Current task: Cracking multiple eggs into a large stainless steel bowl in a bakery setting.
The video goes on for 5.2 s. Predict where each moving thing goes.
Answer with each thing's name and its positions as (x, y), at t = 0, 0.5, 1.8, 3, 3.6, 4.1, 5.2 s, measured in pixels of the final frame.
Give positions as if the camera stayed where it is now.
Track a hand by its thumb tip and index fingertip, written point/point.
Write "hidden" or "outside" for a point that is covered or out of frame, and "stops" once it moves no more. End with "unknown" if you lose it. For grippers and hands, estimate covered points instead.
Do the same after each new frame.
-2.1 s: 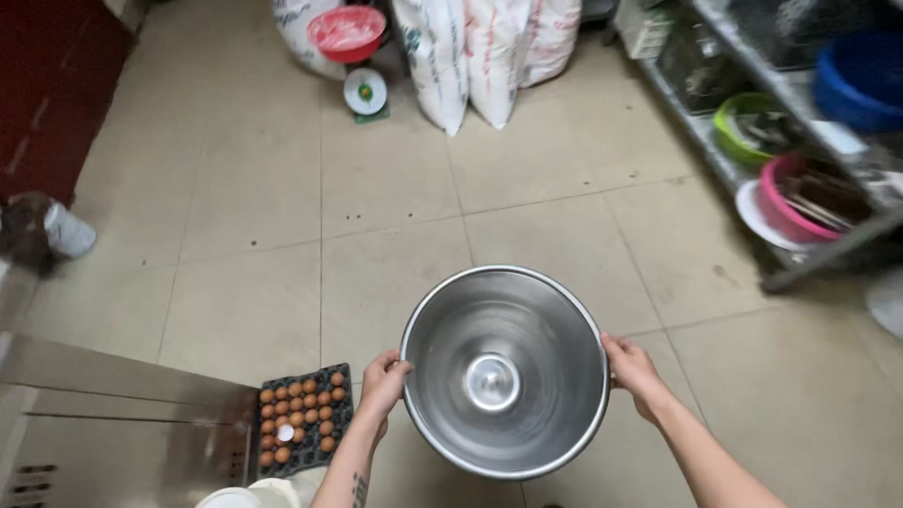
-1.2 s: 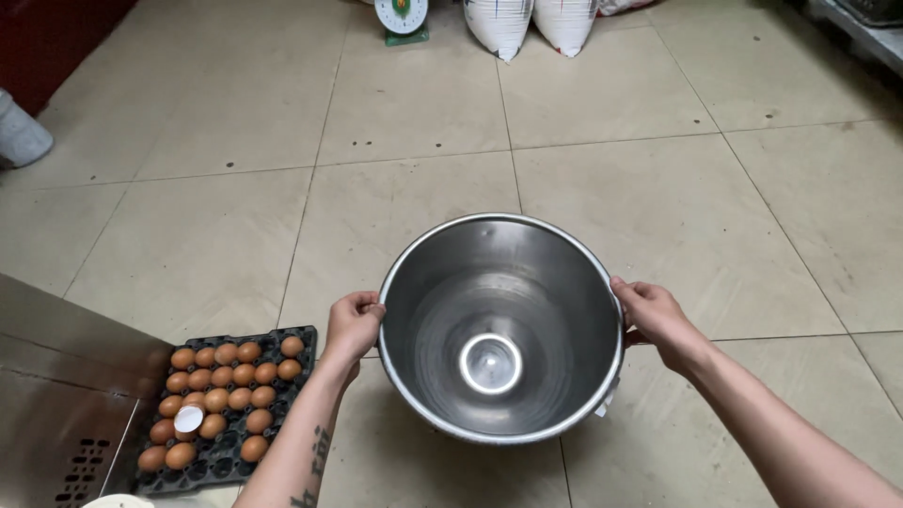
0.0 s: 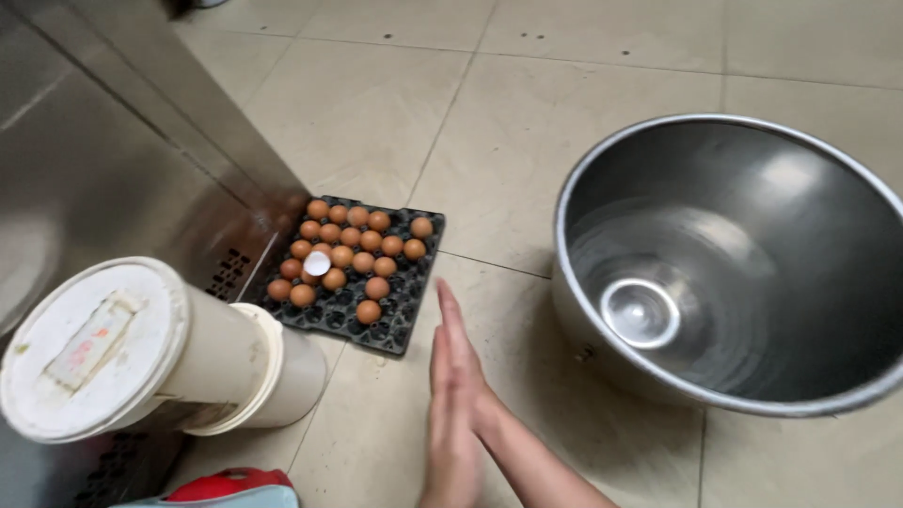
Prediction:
brown egg: (413, 248) (413, 248) (517, 315) (562, 338) (565, 335) (553, 326) (622, 305)
left hand: (457, 368)/(445, 331) (372, 294)/(364, 286) (522, 328)/(535, 287) (560, 374)/(590, 340) (564, 373)/(594, 339) (557, 359)/(586, 326) (624, 325)/(631, 289)
right hand: (434, 332)/(437, 285) (426, 316)/(431, 316) (661, 306)/(637, 298) (594, 387)/(570, 366) (596, 391)/(572, 369) (618, 332)/(604, 314) (629, 328)/(631, 290)

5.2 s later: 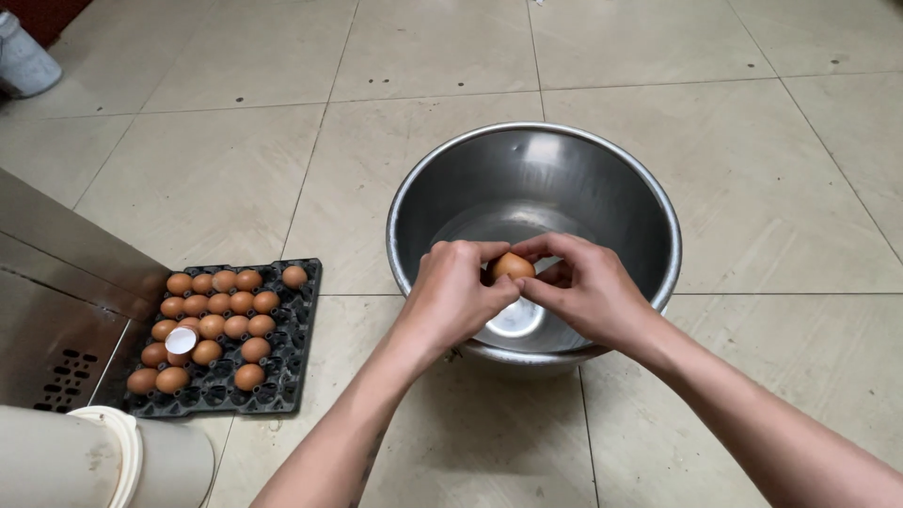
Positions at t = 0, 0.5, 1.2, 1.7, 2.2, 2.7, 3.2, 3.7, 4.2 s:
brown egg: (512, 270) (513, 267) (529, 216) (534, 243) (510, 236) (252, 274) (300, 336) stops
brown egg: (293, 277) (293, 277) (293, 277) (293, 277) (293, 277) (293, 277) (293, 277) (203, 142) (398, 298)
left hand: (512, 287)/(514, 252) (507, 281)/(512, 247) (466, 223)/(512, 190) (459, 272)/(479, 226) (507, 259)/(516, 212) (273, 286)/(258, 267) (312, 240)/(306, 223) (310, 233)/(293, 216) (420, 306)/(422, 262)
right hand: (520, 289)/(516, 253) (519, 281)/(519, 252) (554, 239)/(524, 210) (555, 257)/(536, 218) (534, 256)/(509, 213) (525, 225)/(512, 188) (506, 201)/(501, 172) (497, 195)/(488, 169) (547, 265)/(533, 250)

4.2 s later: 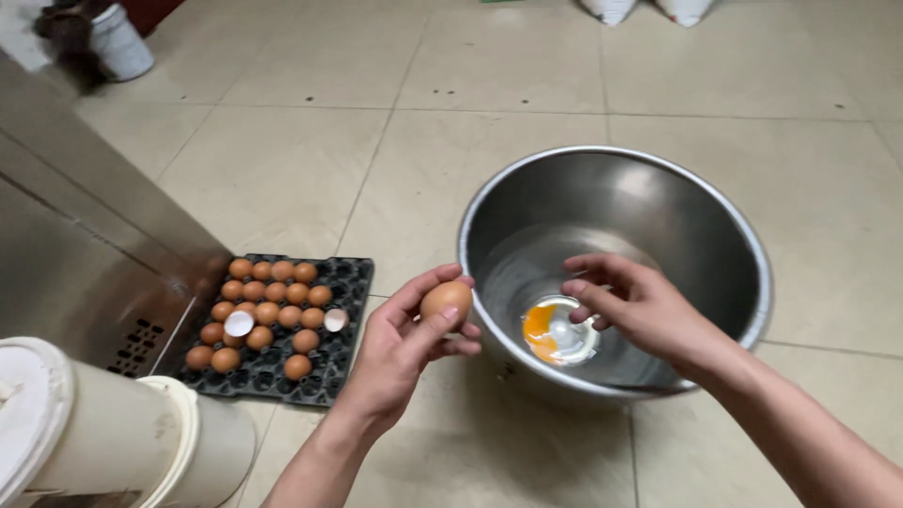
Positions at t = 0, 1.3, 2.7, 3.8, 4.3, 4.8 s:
brown egg: (446, 303) (577, 349) (601, 323) (577, 291) (596, 260) (574, 291)
left hand: (454, 311)/(459, 270) (527, 368)/(550, 330) (560, 319)/(551, 279) (528, 287)/(566, 259) (549, 258)/(591, 234) (530, 297)/(564, 259)
right hand: (579, 287)/(566, 270) (569, 384)/(551, 373) (570, 324)/(567, 279) (623, 310)/(602, 291) (630, 273)/(608, 254) (624, 305)/(600, 277)

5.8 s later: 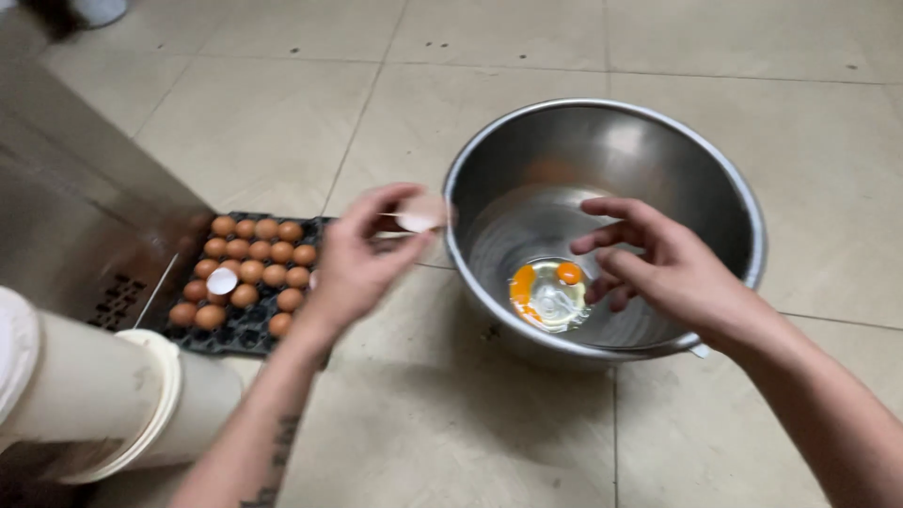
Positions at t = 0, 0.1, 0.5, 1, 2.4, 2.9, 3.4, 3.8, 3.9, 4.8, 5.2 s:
brown egg: (422, 214) (304, 215) (296, 222) (368, 328) stops
brown egg: (281, 325) (281, 325) (281, 325) (281, 325) hidden (522, 311) (521, 311) (521, 314) (519, 300) (568, 275) (574, 280)
left hand: (427, 238)/(415, 188) (348, 230)/(326, 203) (344, 266)/(333, 239) (299, 259)/(297, 255) (511, 338)/(538, 296) (507, 351)/(538, 309) (507, 351)/(536, 306) (504, 353)/(535, 312) (505, 333)/(533, 294) (558, 288)/(554, 251) (565, 293)/(565, 252)
right hand: (611, 257)/(589, 200) (595, 251)/(579, 201) (583, 245)/(574, 199) (584, 239)/(575, 194) (547, 335)/(527, 318) (554, 359)/(538, 346) (552, 359)/(538, 353) (555, 360)/(536, 344) (551, 354)/(539, 333) (565, 304)/(566, 249) (576, 294)/(575, 259)

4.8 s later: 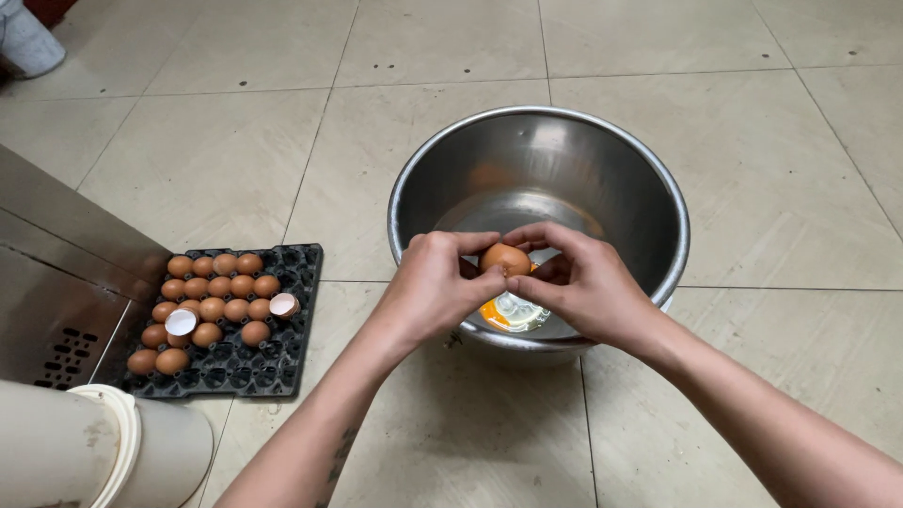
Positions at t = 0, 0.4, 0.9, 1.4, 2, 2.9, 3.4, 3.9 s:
brown egg: (505, 261) (511, 266) (509, 260) (546, 238) (481, 236) (236, 180) (262, 244) (284, 301)
left hand: (501, 276)/(498, 242) (508, 279)/(508, 243) (500, 275)/(516, 238) (479, 234)/(525, 200) (469, 257)/(501, 210) (334, 228)/(313, 180) (308, 274)/(296, 254) (266, 269)/(267, 254)
right hand: (509, 290)/(508, 239) (520, 281)/(519, 248) (533, 275)/(523, 248) (569, 254)/(546, 231) (572, 266)/(551, 231) (544, 239)/(529, 185) (505, 237)/(494, 196) (505, 233)/(498, 201)

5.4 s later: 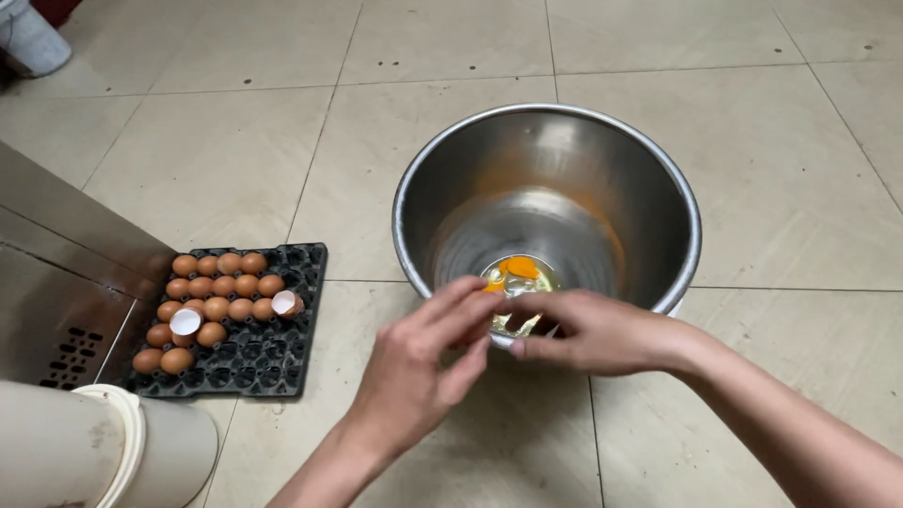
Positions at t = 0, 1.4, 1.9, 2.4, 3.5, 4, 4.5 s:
brown egg: hidden (482, 301) (475, 291) (521, 267) (540, 261) (572, 250) (563, 222)
left hand: (480, 346)/(504, 296) (479, 332)/(498, 290) (476, 283)/(483, 257) (515, 282)/(506, 242) (537, 279)/(540, 241) (499, 253)/(537, 222) (497, 229)/(543, 196)
right hand: (518, 348)/(495, 320) (526, 324)/(509, 313) (513, 306)/(501, 237) (530, 285)/(525, 236) (553, 278)/(552, 248) (596, 267)/(578, 253) (593, 243)/(575, 211)

